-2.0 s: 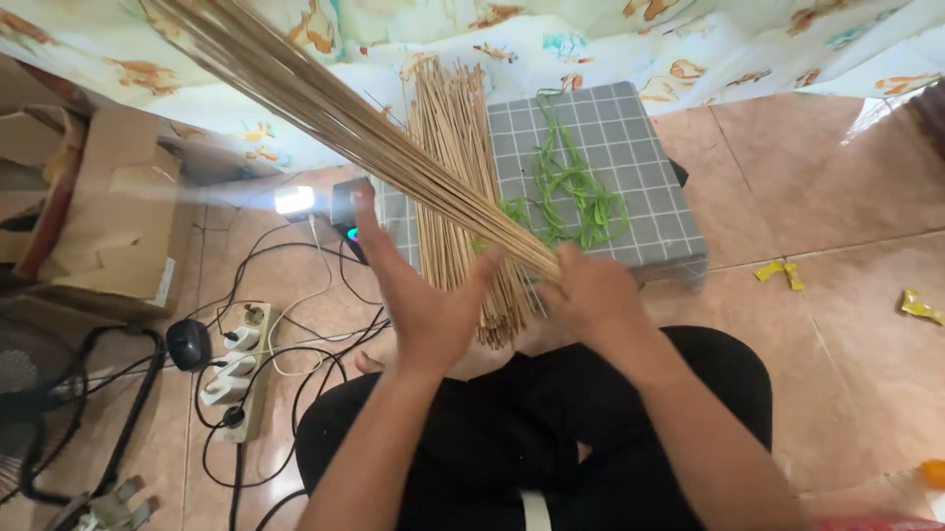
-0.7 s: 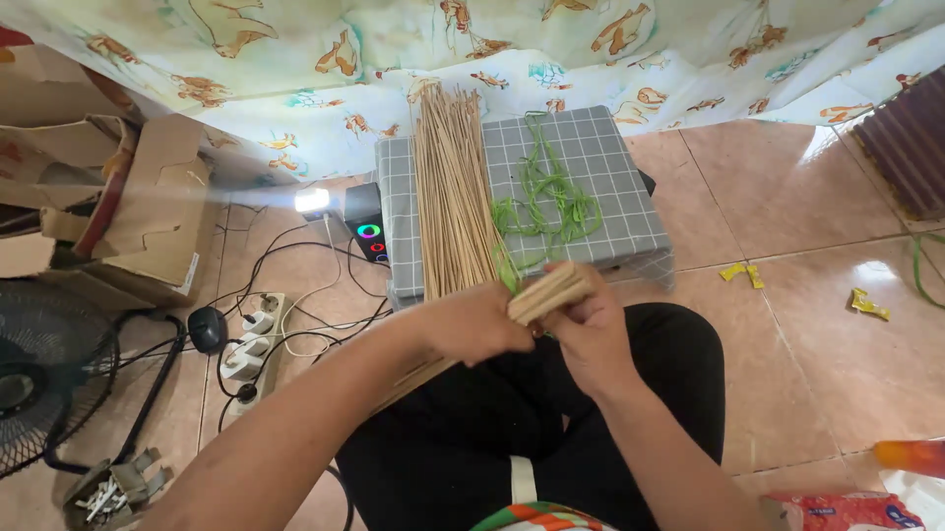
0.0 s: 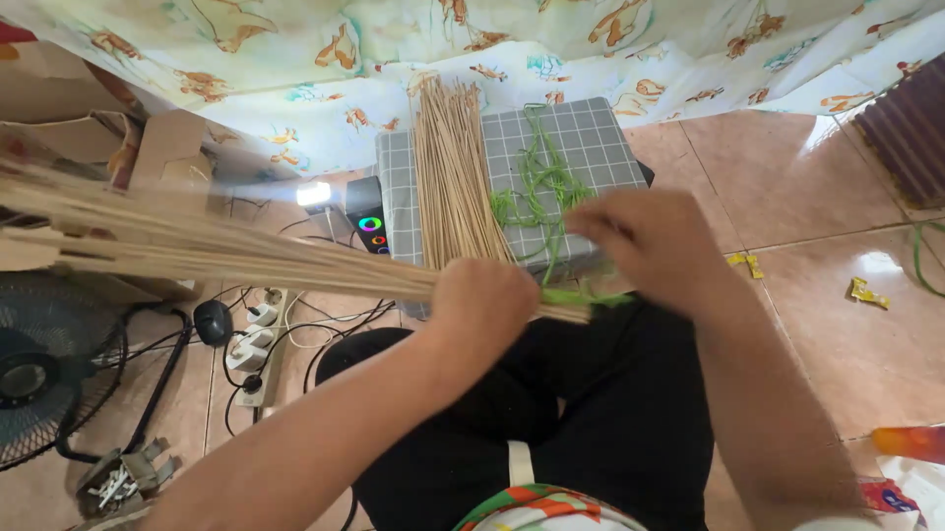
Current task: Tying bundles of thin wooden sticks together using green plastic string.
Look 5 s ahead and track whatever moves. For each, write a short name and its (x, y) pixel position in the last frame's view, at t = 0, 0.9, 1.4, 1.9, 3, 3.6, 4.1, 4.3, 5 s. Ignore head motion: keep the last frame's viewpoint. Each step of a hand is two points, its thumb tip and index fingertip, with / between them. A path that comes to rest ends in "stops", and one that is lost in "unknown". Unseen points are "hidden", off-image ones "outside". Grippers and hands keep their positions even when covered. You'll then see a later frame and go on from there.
bundle of thin wooden sticks: (303, 268) (293, 321) (292, 318) (290, 319) (295, 324) (533, 291) (437, 390) (494, 359) (483, 308)
green plastic string: (564, 295) (539, 291) (521, 300) (521, 309) (545, 341) (521, 303) (509, 230) (529, 269) (517, 219)
left hand: (497, 287)/(497, 298) (481, 303)/(473, 307) (475, 286)/(467, 293) (477, 312)/(469, 315) (487, 326)/(490, 339) (484, 331)/(486, 303) (504, 260)/(505, 305) (538, 298)/(532, 264) (511, 185)/(518, 233)
right hand: (585, 243)/(575, 238) (547, 387)/(537, 375) (542, 396)/(550, 397) (565, 394)/(563, 391) (568, 314)/(565, 307) (550, 338)/(555, 339) (542, 284)/(534, 304) (548, 269)/(551, 295) (522, 219)/(526, 237)

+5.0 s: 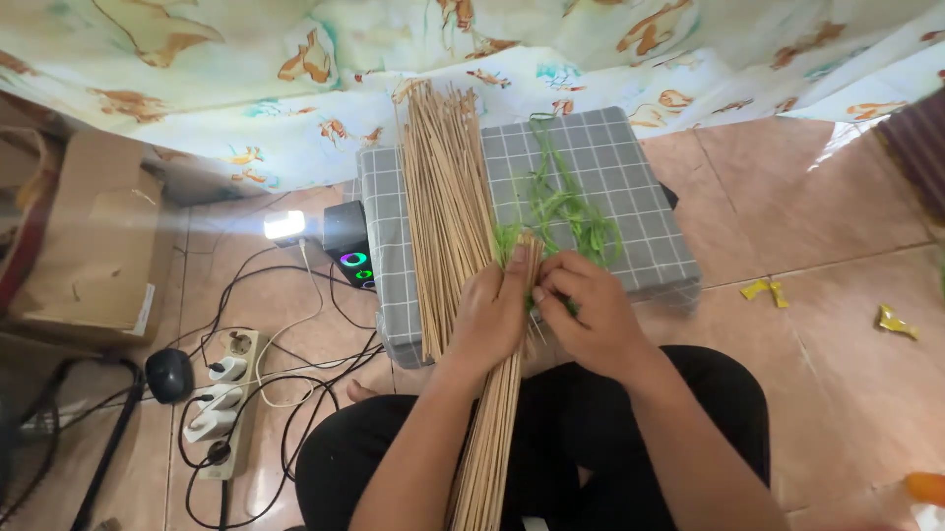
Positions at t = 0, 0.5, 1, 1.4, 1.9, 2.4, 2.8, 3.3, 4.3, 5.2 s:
bundle of thin wooden sticks: (496, 406) (498, 401) (514, 412) (517, 424) (506, 410) (499, 412) (496, 415) (503, 409) (518, 413) (514, 405)
green plastic string: (532, 288) (511, 290) (524, 301) (505, 300) (522, 303) (517, 320) (514, 315) (526, 313) (559, 280) (529, 284)
left hand: (524, 246)/(530, 297) (477, 258)/(498, 282) (462, 289)/(490, 306) (520, 309)/(534, 317) (376, 266)/(404, 248) (483, 301)/(496, 290) (492, 275)/(508, 299) (500, 272)/(514, 289) (537, 289)/(545, 279) (528, 289)/(533, 284)
right hand: (540, 291)/(546, 312) (531, 288)/(541, 316) (563, 275)/(539, 287) (526, 303)/(511, 287) (527, 299)/(512, 287) (518, 315)/(502, 303) (514, 328)/(496, 324) (537, 325)/(514, 327) (556, 265)/(548, 265) (549, 275)/(545, 278)

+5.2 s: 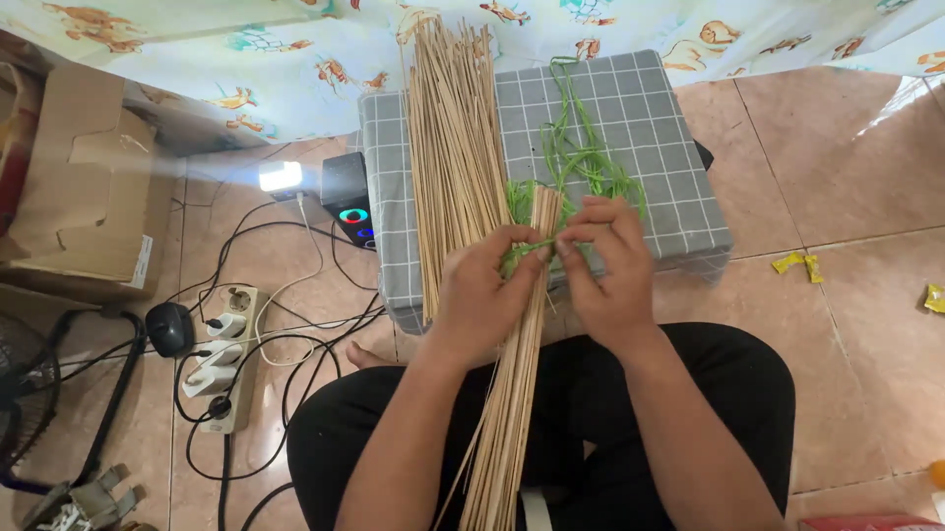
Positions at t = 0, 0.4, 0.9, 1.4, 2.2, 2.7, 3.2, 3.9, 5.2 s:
bundle of thin wooden sticks: (514, 376) (515, 371) (513, 372) (505, 371) (485, 377) (544, 370) (773, 184) (652, 125) (641, 142)
green plastic string: (537, 248) (539, 251) (532, 253) (535, 254) (505, 252) (646, 206) (815, 385) (671, 275) (674, 254)
left hand: (536, 253)/(542, 248) (531, 254)/(542, 256) (527, 244)/(535, 257) (532, 244)/(544, 252) (468, 221)/(488, 253) (400, 208)/(419, 234) (385, 204)/(400, 219) (442, 219)/(436, 218) (450, 242)/(414, 224)
right hand: (560, 239)/(555, 242) (562, 239)/(553, 245) (534, 261)/(537, 243) (563, 252)/(564, 286) (540, 275)/(517, 272) (638, 231)/(629, 225) (834, 344)/(859, 320) (678, 223)/(693, 200) (487, 280)/(519, 233)

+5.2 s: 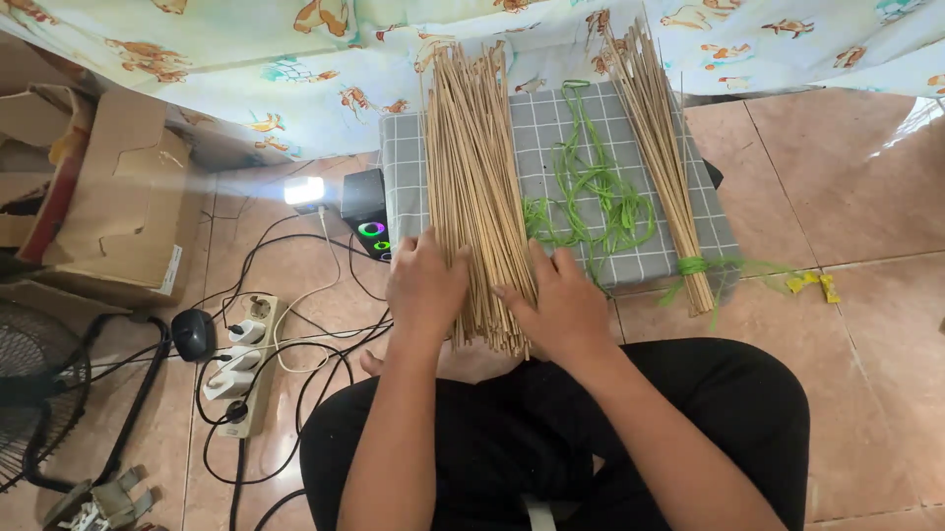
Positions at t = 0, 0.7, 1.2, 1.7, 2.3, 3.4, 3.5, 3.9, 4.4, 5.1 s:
bundle of thin wooden sticks: hidden hidden hidden (446, 188) (446, 187) (440, 197) (438, 196) (474, 218) (761, 240) (391, 113)
left hand: (468, 252)/(434, 234) (468, 257)/(431, 240) (461, 260)/(428, 214) (465, 260)/(431, 204) (463, 250)/(423, 199) (469, 219)/(469, 226) (465, 211)/(469, 223) (505, 252)/(491, 269) (599, 355)/(580, 301) (448, 192)/(450, 183)
right hand: (504, 289)/(534, 244) (499, 295)/(500, 258) (495, 294)/(500, 254) (485, 305)/(491, 268) (491, 301)/(492, 261) (500, 301)/(494, 260) (499, 303)/(493, 261) (523, 272)/(517, 244) (624, 277)/(638, 248) (589, 262)/(572, 245)

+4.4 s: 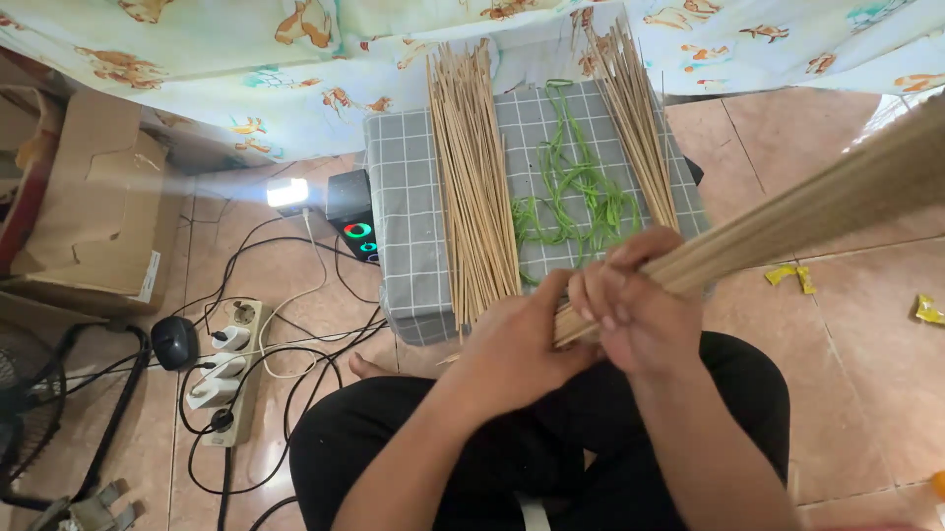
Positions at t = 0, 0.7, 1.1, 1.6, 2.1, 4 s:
bundle of thin wooden sticks: (746, 236) (379, 112) (406, 106) (621, 87) (409, 106) (354, 139)
left hand: (590, 352)/(571, 299) (437, 192)/(439, 183) (448, 194)/(450, 187) (505, 235)/(492, 202) (443, 190)/(444, 184) (415, 195)/(427, 211)
right hand: (614, 275)/(627, 246) (579, 261)/(561, 244) (554, 238)/(570, 200) (474, 180)/(480, 144) (584, 214)/(587, 207) unknown

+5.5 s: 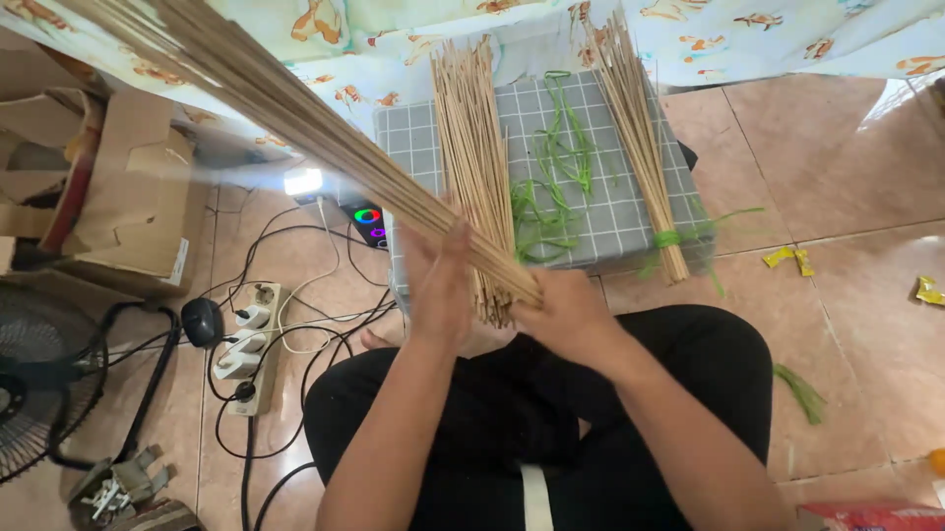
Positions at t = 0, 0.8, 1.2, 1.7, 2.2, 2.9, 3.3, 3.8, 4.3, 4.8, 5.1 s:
bundle of thin wooden sticks: (332, 148) (285, 382) (399, 436) (514, 293) (319, 330) (302, 331) (310, 329) (349, 317) (333, 320) (364, 342) (316, 331)
green plastic string: (797, 391) (594, 307) (519, 277) (515, 305) (617, 314) (571, 297) (573, 343) (612, 344) (598, 338) (592, 336) (569, 339)
left hand: (478, 215)/(429, 196) (467, 331)/(444, 331) (526, 371)/(498, 383) (492, 330)/(500, 315) (529, 326)/(515, 335) (476, 304)/(482, 310) (496, 329)/(500, 334) (530, 329)/(544, 323) (547, 324)/(530, 331) (533, 328)/(534, 331) (507, 323)/(515, 333)
right hand: (518, 308)/(534, 307) (614, 269)/(581, 225) (567, 268)/(563, 261) (558, 370)/(544, 348) (579, 289)/(565, 278) (552, 395)/(540, 394) (553, 329)/(539, 323) (583, 352)/(571, 342) (575, 382)/(559, 353) (588, 366)/(568, 354) (601, 368)/(611, 378)

